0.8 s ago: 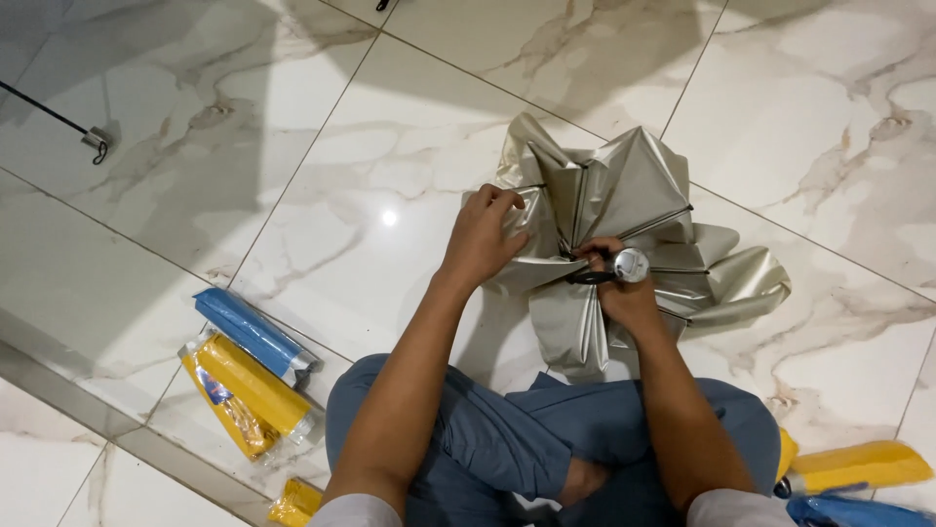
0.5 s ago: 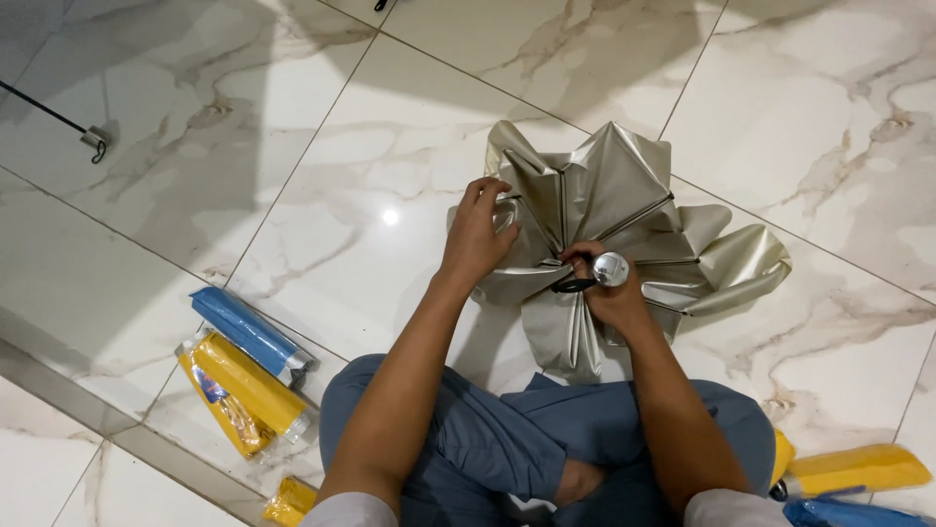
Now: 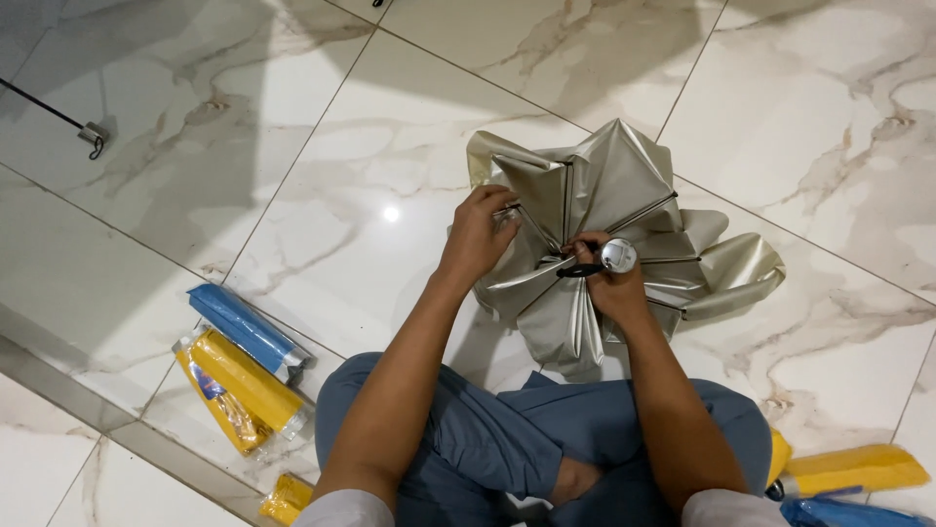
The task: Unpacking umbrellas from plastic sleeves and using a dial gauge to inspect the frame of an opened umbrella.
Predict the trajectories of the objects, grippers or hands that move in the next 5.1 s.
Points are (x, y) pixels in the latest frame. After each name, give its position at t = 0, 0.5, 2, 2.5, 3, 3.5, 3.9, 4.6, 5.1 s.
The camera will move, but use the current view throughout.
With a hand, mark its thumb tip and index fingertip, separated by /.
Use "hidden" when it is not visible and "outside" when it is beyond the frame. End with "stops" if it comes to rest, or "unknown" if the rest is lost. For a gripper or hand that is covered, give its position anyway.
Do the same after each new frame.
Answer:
silver folding umbrella: (591, 243) (602, 238) (627, 246) (621, 242) (598, 242) (599, 241) (595, 242) (604, 242) (604, 240)
left hand: (516, 220)/(517, 196) (546, 252)/(575, 230) (534, 263)/(535, 260) (573, 300)/(579, 293) (515, 243)/(519, 236) (516, 223)/(505, 235) (502, 210)/(485, 217) (483, 197)/(480, 179) (502, 248)/(511, 243)
right hand: (575, 245)/(571, 242) (588, 232)/(590, 213) (619, 224)/(609, 219) (607, 228)/(593, 228) (586, 240)/(574, 236) (582, 243)/(569, 233) (573, 245)/(562, 239) (587, 244)/(571, 238) (589, 241)/(575, 236)

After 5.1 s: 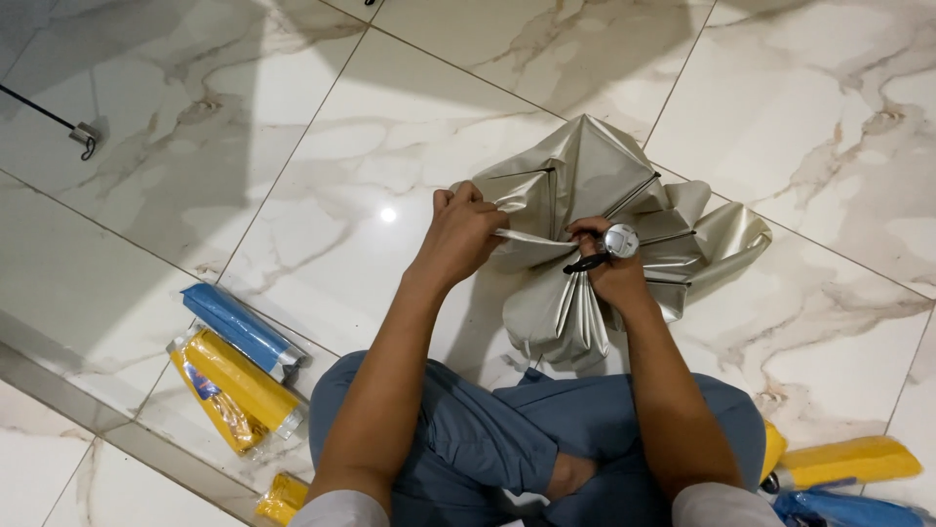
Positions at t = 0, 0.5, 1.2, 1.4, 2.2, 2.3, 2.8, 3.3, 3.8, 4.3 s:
silver folding umbrella: (597, 234) (580, 240) (594, 235) (598, 235) (597, 236) (590, 235) (595, 226) (560, 237) (558, 245) (578, 248)
left hand: (495, 244)/(504, 239) (521, 223)/(509, 187) (535, 256)/(552, 235) (534, 266)/(556, 243) (543, 255)/(552, 231) (534, 242)/(551, 222) (506, 238)/(509, 239) (504, 217)/(496, 177) (488, 245)/(515, 195) (516, 283)/(556, 239)
right hand: (582, 236)/(568, 232) (559, 255)/(549, 244) (568, 236)/(570, 213) (568, 230)/(576, 226) (567, 242)/(563, 234) (556, 248)/(554, 240) (578, 230)/(576, 234) (521, 274)/(532, 285) (541, 261)/(542, 264) (556, 235)/(562, 232)

